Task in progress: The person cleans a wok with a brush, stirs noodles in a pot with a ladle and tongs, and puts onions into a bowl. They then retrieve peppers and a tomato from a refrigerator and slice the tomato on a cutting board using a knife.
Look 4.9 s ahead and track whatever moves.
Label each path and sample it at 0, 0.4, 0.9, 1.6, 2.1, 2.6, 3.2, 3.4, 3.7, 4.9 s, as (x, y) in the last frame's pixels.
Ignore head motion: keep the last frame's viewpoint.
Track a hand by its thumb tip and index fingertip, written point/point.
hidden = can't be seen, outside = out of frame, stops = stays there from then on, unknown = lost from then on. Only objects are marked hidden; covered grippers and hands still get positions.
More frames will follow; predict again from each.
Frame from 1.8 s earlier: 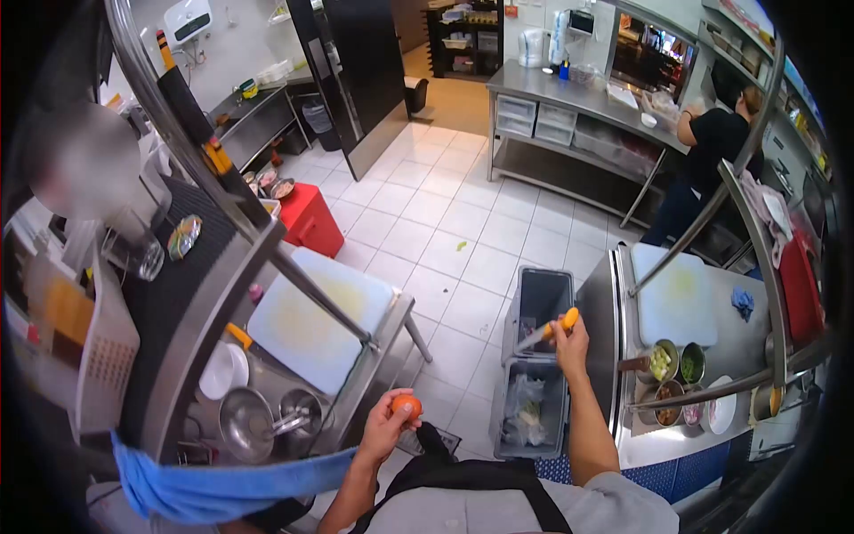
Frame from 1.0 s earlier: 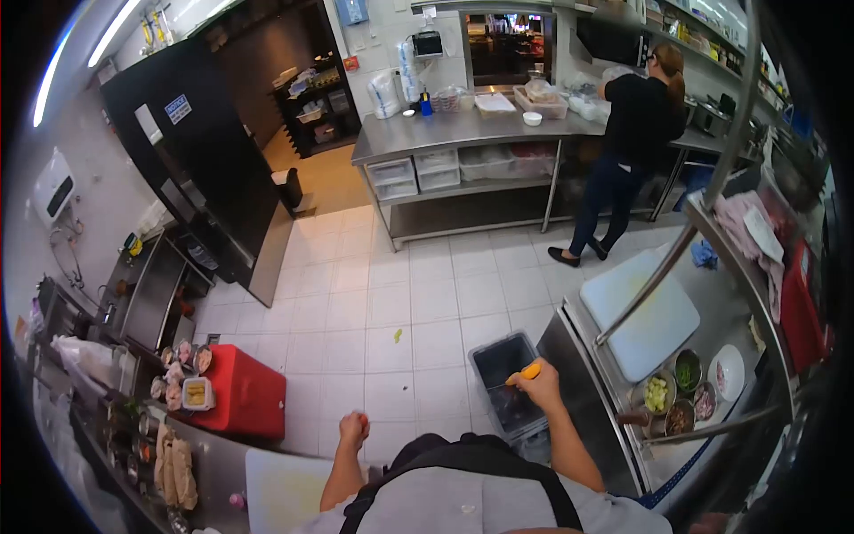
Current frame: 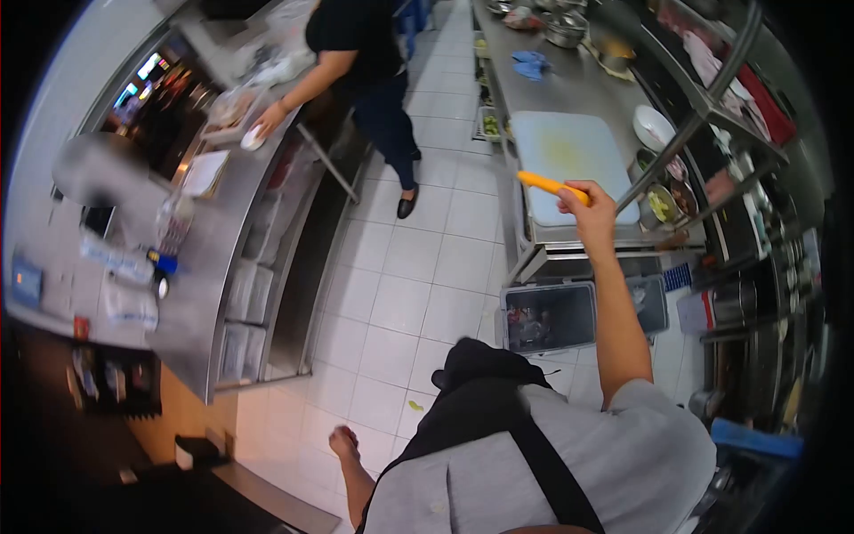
yellow-handled chef's knife: (536, 182) (572, 203) (577, 183) (572, 149) (571, 145) (567, 143) (567, 140) (566, 140) (566, 139) (559, 138)
tomato: (351, 435) (399, 239) (558, 129) (572, 134) (574, 133) (570, 132) stops
left hand: (339, 424)/(347, 428) (400, 237)/(404, 230) (556, 135)/(561, 125) (570, 132)/(572, 128) (562, 131)/(568, 128) (560, 131)/(566, 129) (559, 131)/(563, 129) (560, 130)/(563, 127) (559, 132)/(562, 129) (551, 133)/(554, 129)
right hand: (558, 193)/(561, 182) (568, 236)/(581, 224) (565, 201)/(578, 198) (560, 157)/(568, 166) (559, 154)/(565, 161) (556, 155)/(563, 160) (555, 149)/(562, 155) stops

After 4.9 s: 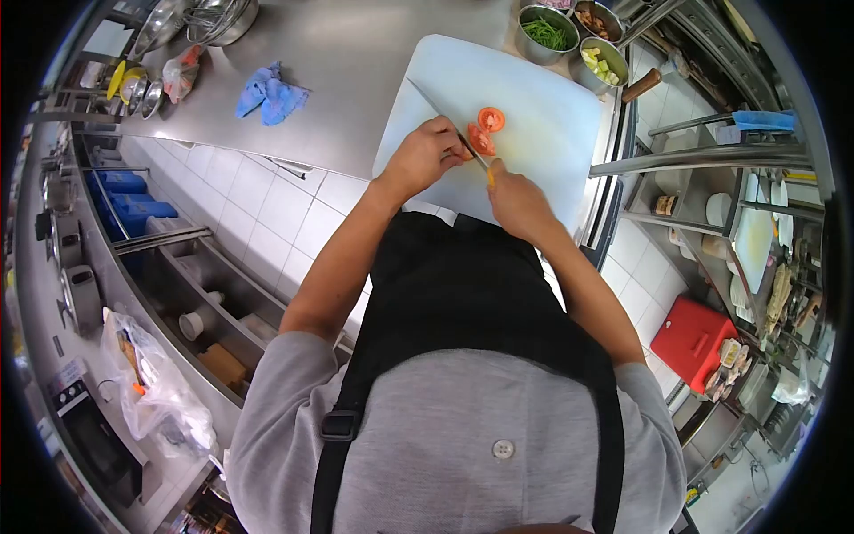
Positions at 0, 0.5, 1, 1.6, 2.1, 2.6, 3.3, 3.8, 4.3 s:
yellow-handled chef's knife: (474, 154) (471, 153) (468, 155) (465, 159) (462, 164) (474, 177) (526, 136) (523, 131) (519, 129)
left hand: (459, 162)/(459, 154) (458, 160)/(459, 154) (457, 162)/(456, 156) (450, 171)/(448, 164) (450, 172)/(449, 167) (449, 172)/(448, 169) (490, 133)/(491, 125) (484, 135)/(491, 129) (482, 127)/(490, 124)
right hand: (498, 187)/(502, 175) (491, 187)/(499, 175) (486, 187)/(495, 173) (483, 189)/(489, 175) (481, 190)/(485, 177) (492, 205)/(503, 194) (539, 166)/(549, 157) (535, 163)/(545, 156) (527, 157)/(537, 147)

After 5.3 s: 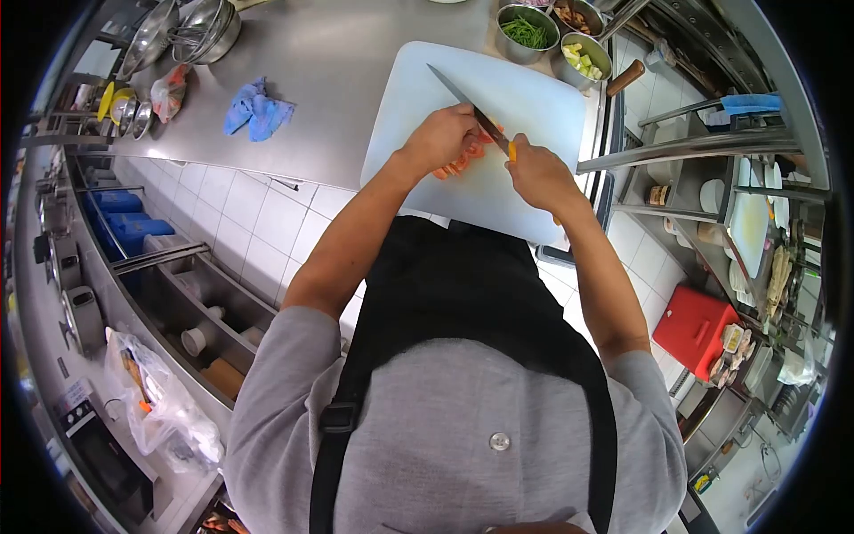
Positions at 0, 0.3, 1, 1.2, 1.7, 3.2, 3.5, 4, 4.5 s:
yellow-handled chef's knife: (496, 135) (489, 138) (523, 188) (552, 225) (505, 203) (445, 173) (436, 165) (425, 163) (475, 176)
tomato: (466, 152) (470, 151) (493, 131) (457, 145) (461, 140) stops
left hand: (471, 138)/(472, 136) (472, 138)/(472, 138) (482, 182)/(490, 125) (440, 184)/(438, 110) (449, 171)/(451, 99) (442, 106)/(475, 92) (430, 103)/(467, 87) (415, 115)/(444, 85) (413, 174)/(419, 102)
right hand: (503, 165)/(513, 156) (501, 165)/(511, 155) (543, 239)/(558, 216) (560, 285)/(573, 254) (493, 240)/(510, 223) (436, 197)/(453, 201) (421, 190)/(439, 196) (415, 185)/(429, 194) (451, 212)/(471, 204)

